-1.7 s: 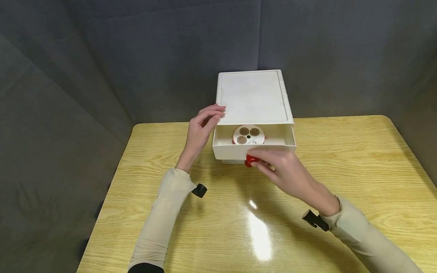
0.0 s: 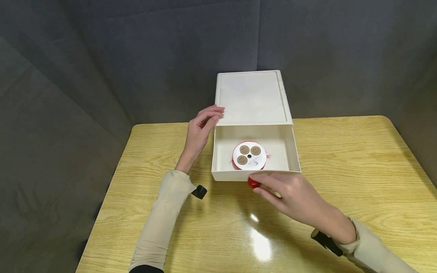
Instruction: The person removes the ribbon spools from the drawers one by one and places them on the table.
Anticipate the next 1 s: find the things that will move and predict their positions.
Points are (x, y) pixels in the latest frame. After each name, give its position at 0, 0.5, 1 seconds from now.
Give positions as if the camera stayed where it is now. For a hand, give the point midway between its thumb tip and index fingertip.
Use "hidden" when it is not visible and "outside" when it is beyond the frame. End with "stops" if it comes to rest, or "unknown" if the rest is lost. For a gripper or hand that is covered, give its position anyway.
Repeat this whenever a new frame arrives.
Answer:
right hand: (253, 181) (269, 152) (256, 155)

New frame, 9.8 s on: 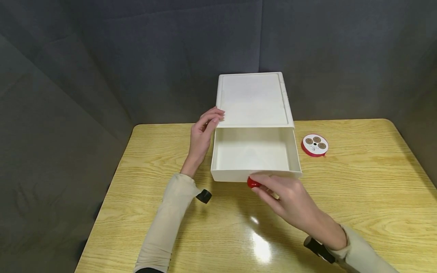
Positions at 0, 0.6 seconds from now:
white top drawer with red knob: (256, 159) (254, 143)
right hand: (249, 182) (250, 154)

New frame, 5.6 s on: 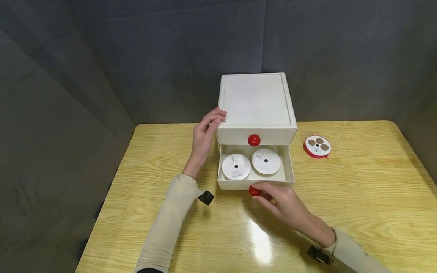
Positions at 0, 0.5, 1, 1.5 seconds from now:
right hand: (252, 190) (252, 195) (251, 196) (253, 172)

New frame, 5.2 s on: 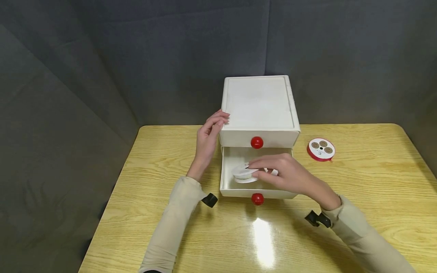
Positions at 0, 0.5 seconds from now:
white ribbon spool: (247, 173) (269, 162)
right hand: (250, 170) (274, 163)

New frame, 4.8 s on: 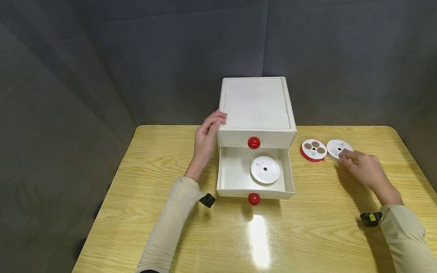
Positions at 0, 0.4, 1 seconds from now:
right hand: (334, 154) (314, 151) (272, 167)

